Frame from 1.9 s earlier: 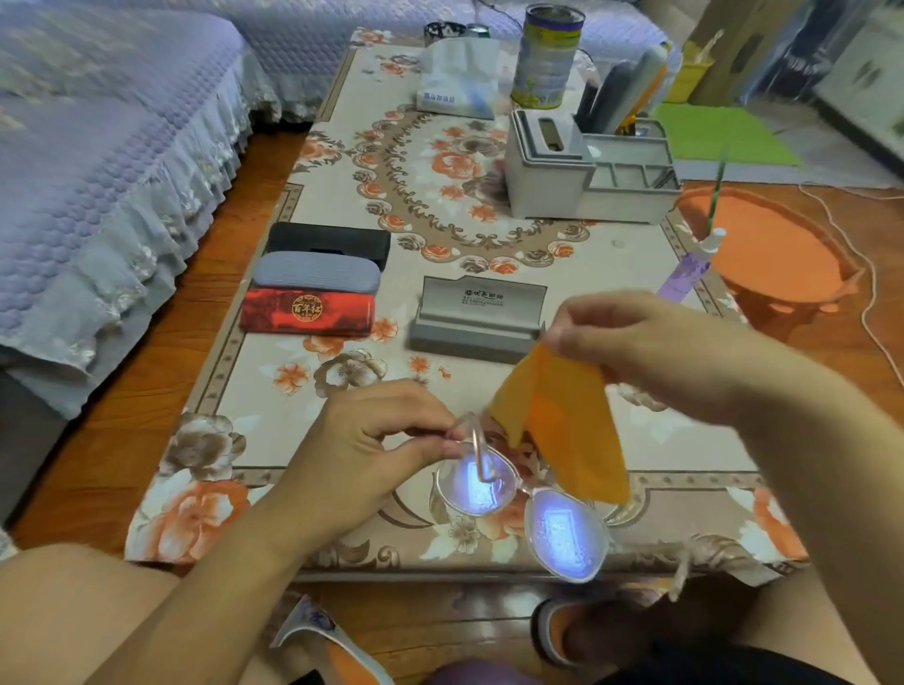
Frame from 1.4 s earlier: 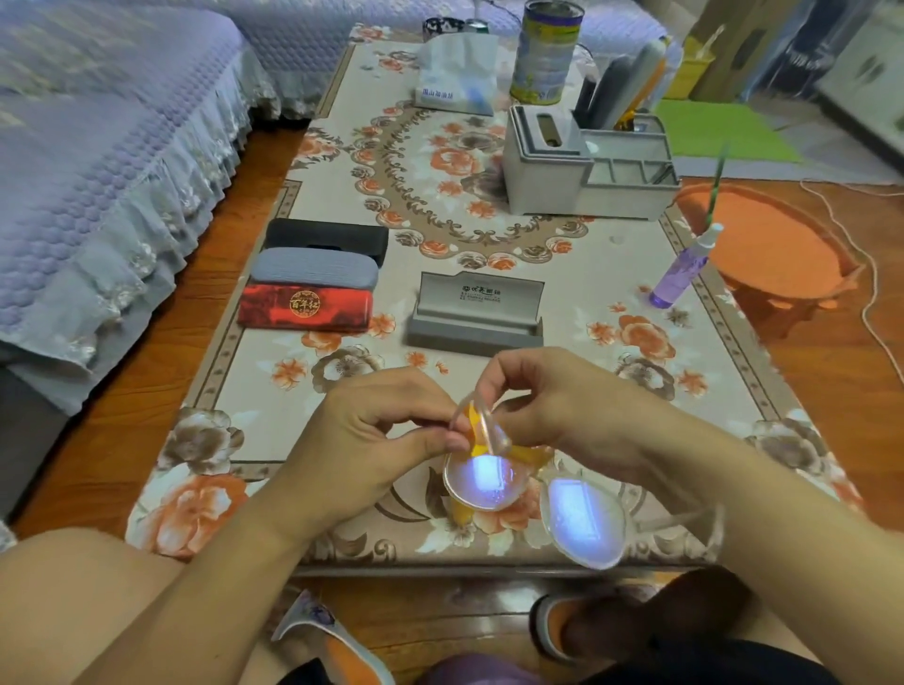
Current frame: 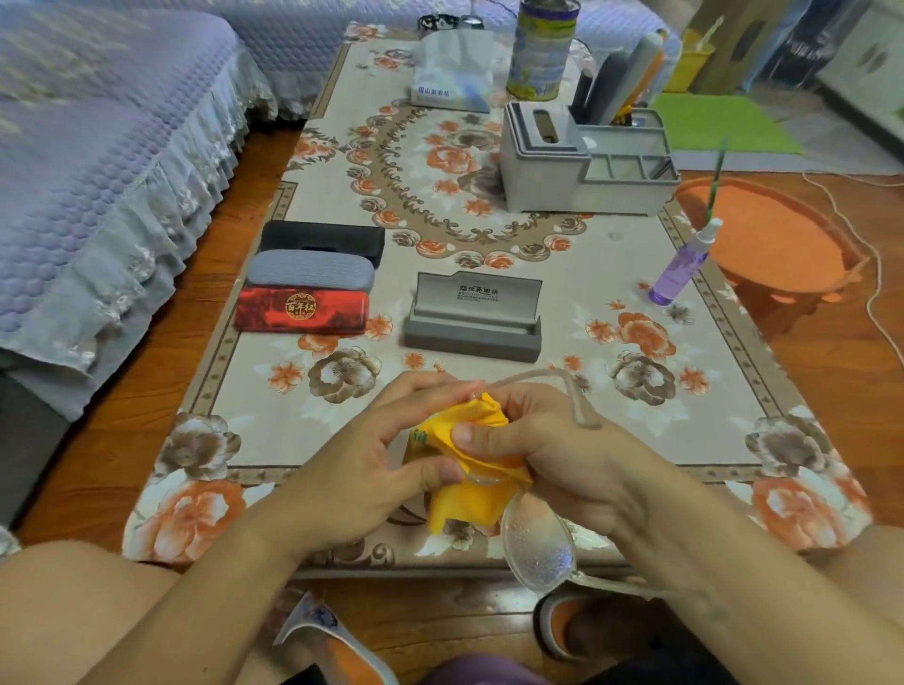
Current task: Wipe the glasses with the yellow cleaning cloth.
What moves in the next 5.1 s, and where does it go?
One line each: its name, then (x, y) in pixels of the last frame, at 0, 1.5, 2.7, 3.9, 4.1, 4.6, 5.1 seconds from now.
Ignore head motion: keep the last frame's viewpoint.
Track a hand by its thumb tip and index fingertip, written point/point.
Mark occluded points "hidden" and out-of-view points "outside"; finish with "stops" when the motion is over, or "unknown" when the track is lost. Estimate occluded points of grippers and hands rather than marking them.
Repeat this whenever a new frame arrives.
clear-framed glasses: (520, 508) (507, 519) (513, 524) (521, 514) (522, 506) (516, 498) (499, 481)
yellow cleaning cloth: (470, 463) (459, 467) (471, 467) (479, 465) (471, 453) (484, 476) (456, 450)
left hand: (469, 462)/(483, 382) (469, 493)/(487, 392) (480, 493)/(486, 406) (486, 487)/(496, 391) (488, 479)/(491, 384) (475, 483)/(475, 385) (467, 466)/(469, 370)
right hand: (447, 441)/(433, 429) (459, 430)/(446, 446) (441, 468)/(437, 450) (451, 466)/(451, 442) (447, 421)/(446, 415) (490, 467)/(493, 462) (441, 455)/(449, 435)

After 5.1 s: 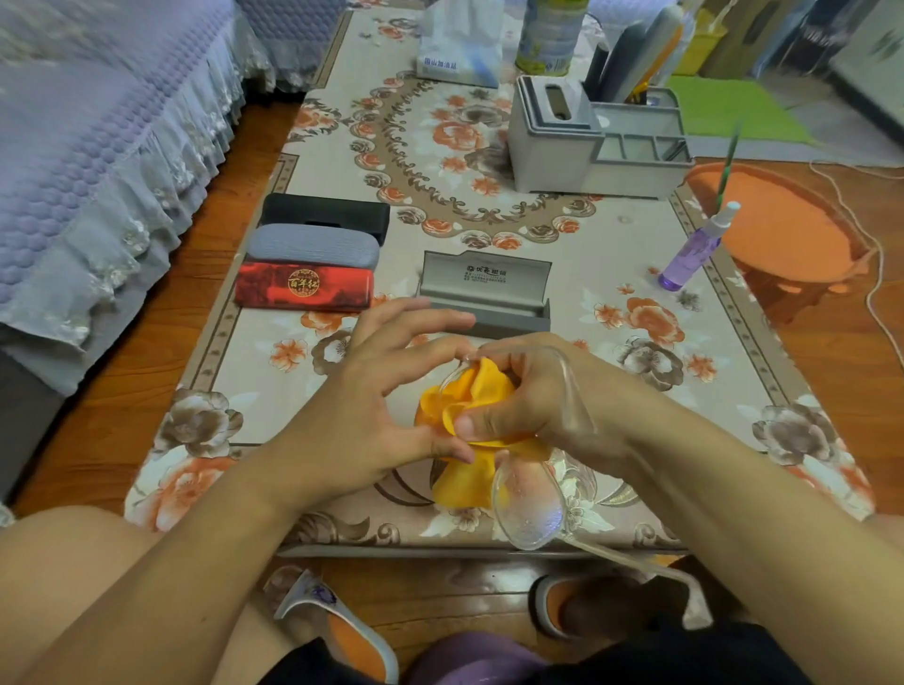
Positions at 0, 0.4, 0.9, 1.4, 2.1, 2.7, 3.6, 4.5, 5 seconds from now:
clear-framed glasses: (513, 463) (522, 443) (516, 396) (526, 394) (525, 394) (529, 426) (525, 461) (476, 359) (502, 397)
yellow cleaning cloth: (469, 431) (460, 398) (584, 340) (633, 284) (458, 375) (450, 381) (494, 415) (602, 319) (501, 385)
left hand: (480, 447)/(483, 350) (487, 440)/(478, 344) (490, 419)/(466, 325) (494, 424)/(462, 322) (490, 412)/(453, 326) (489, 418)/(467, 333) (489, 443)/(485, 353) (441, 380)/(396, 290) (473, 407)/(440, 309)
right hand: (454, 435)/(462, 415) (465, 373)/(460, 379) (595, 299)/(573, 311) (619, 240)/(608, 215) (475, 362)/(480, 365) (467, 366)/(456, 382) (478, 438)/(506, 430) (605, 300)/(587, 304) (494, 390)/(509, 397)

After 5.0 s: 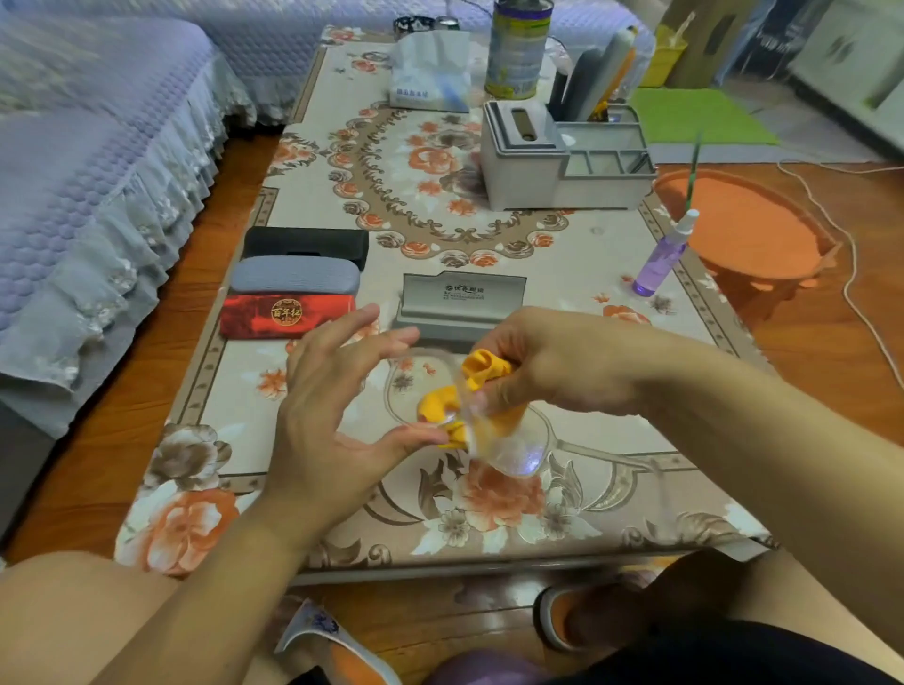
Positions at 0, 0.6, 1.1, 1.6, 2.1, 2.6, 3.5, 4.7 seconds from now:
clear-framed glasses: (473, 412) (475, 413) (429, 365) (446, 377) (429, 380) (450, 399) (458, 410) (455, 420)
yellow cleaning cloth: (473, 401) (473, 383) (569, 349) (572, 328) (478, 419) (499, 457) (487, 465) (486, 485)
left hand: (446, 424)/(409, 333) (454, 434)/(418, 353) (408, 397)/(351, 315) (427, 407)/(369, 329) (408, 403)/(357, 321) (429, 422)/(386, 332) (434, 419)/(399, 345) (444, 428)/(411, 352)
right hand: (468, 406)/(480, 412) (480, 390)/(473, 396) (564, 319)/(566, 298) (557, 276)/(556, 293) (504, 351)/(485, 392) (491, 454)/(479, 435) (474, 438)/(469, 442) (472, 448)/(462, 457)

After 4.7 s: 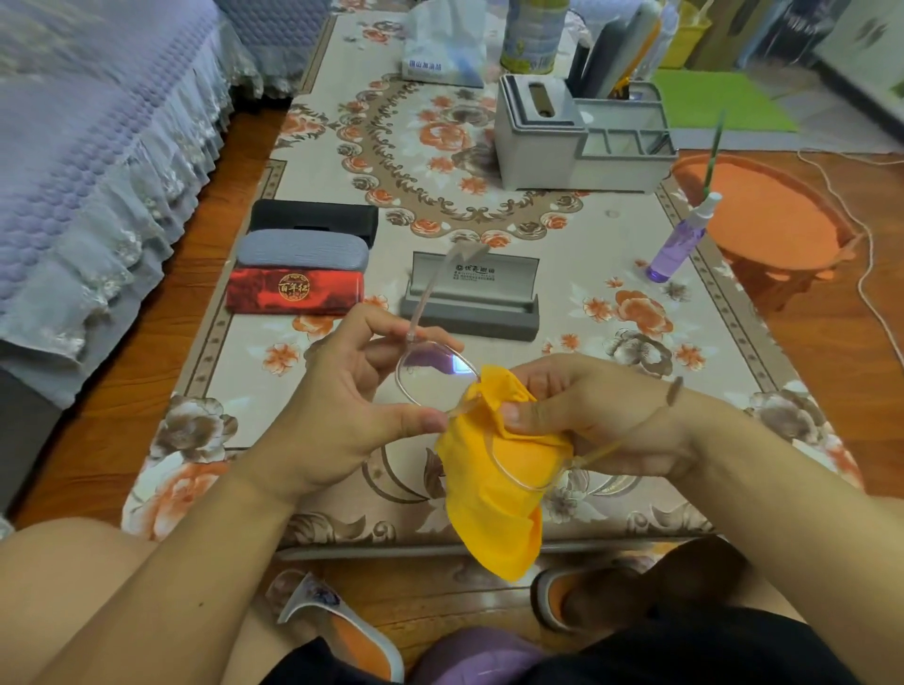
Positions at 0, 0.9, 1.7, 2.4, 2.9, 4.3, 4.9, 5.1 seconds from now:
clear-framed glasses: (469, 398) (466, 406) (461, 403) (475, 407) (502, 417) (480, 403) (437, 362) (459, 366)
yellow cleaning cloth: (497, 466) (522, 477) (501, 466) (515, 468) (551, 470) (525, 462) (577, 380) (614, 325)
left hand: (458, 406)/(425, 328) (469, 431)/(442, 352) (460, 417)/(425, 338) (467, 414)/(431, 340) (482, 429)/(446, 340) (462, 429)/(424, 332) (425, 391)/(379, 310) (442, 404)/(395, 316)
right hand: (484, 428)/(473, 437) (468, 451)/(468, 449) (492, 456)/(477, 449) (503, 430)/(478, 438) (553, 463)/(541, 458) (510, 464)/(530, 461) (584, 346)/(572, 365) (615, 326)/(611, 323)

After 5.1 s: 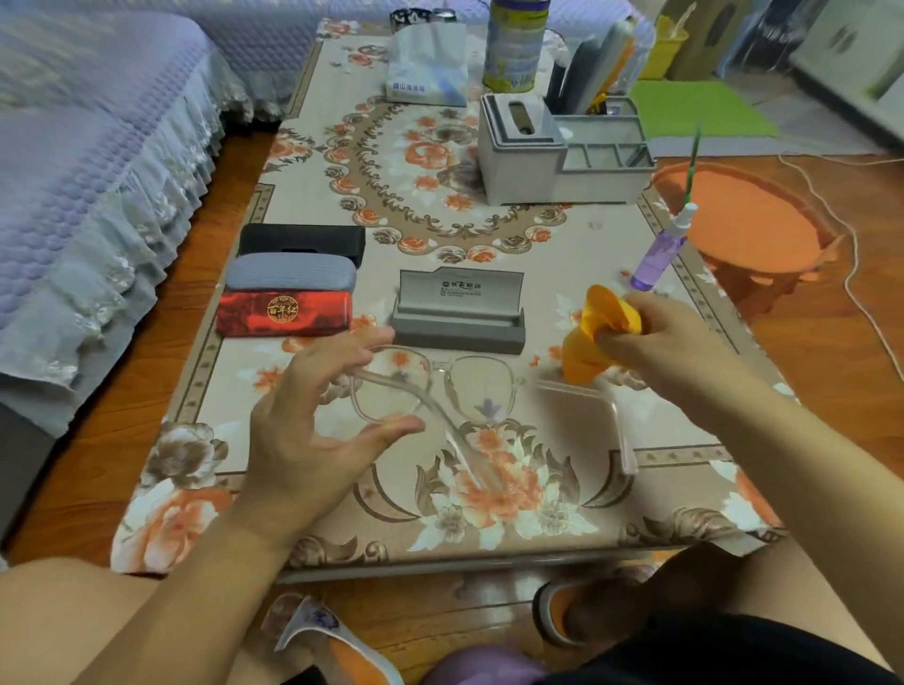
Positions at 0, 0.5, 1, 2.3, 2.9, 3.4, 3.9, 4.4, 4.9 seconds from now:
clear-framed glasses: (441, 384) (452, 405) (432, 381) (459, 413) (470, 417) (472, 417) (442, 403) (513, 456) (542, 468)
yellow cleaning cloth: (596, 336) (525, 321) (489, 395) (497, 480) (524, 484) (524, 486) (495, 439) (486, 453) (490, 459)
left hand: (426, 422)/(376, 338) (438, 405)/(400, 343) (428, 416)/(380, 333) (448, 446)/(432, 351) (449, 443)/(434, 353) (449, 442)/(440, 345) (440, 435)/(426, 351) (466, 463)/(468, 365) (475, 459)/(483, 374)
right hand: (598, 337)/(594, 334) (546, 261)/(518, 253) (498, 377)/(482, 349) (462, 458)/(483, 461) (527, 495)/(503, 481) (517, 491)/(499, 499) (485, 405)/(475, 440) (428, 422)/(439, 438) (445, 432)/(434, 425)

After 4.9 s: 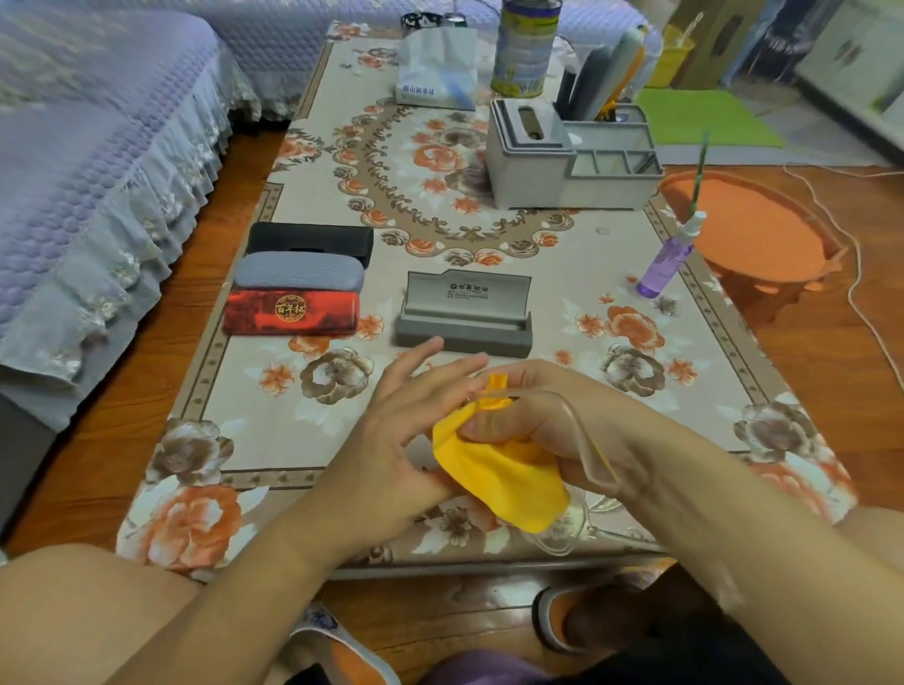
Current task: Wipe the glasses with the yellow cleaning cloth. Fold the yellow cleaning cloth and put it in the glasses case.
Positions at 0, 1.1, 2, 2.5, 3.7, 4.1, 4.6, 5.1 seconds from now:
clear-framed glasses: (551, 473) (476, 398) (507, 377) stops
yellow cleaning cloth: (499, 463) (618, 431) (581, 408) (378, 403) (342, 447) (342, 391) (313, 410) (338, 462)
left hand: (484, 462)/(493, 378) (457, 431)/(417, 361) (470, 398)/(477, 382) (364, 373)/(369, 348) (388, 397)/(395, 332) (264, 357)/(265, 358) (261, 465)/(275, 463) (287, 438)/(286, 460)
right hand: (455, 434)/(443, 428) (591, 386)/(577, 424) (566, 354)/(572, 379) (474, 360)/(442, 337) (378, 390)/(377, 365) (378, 331)/(364, 304) (382, 451)/(382, 442) (389, 400)/(384, 414)

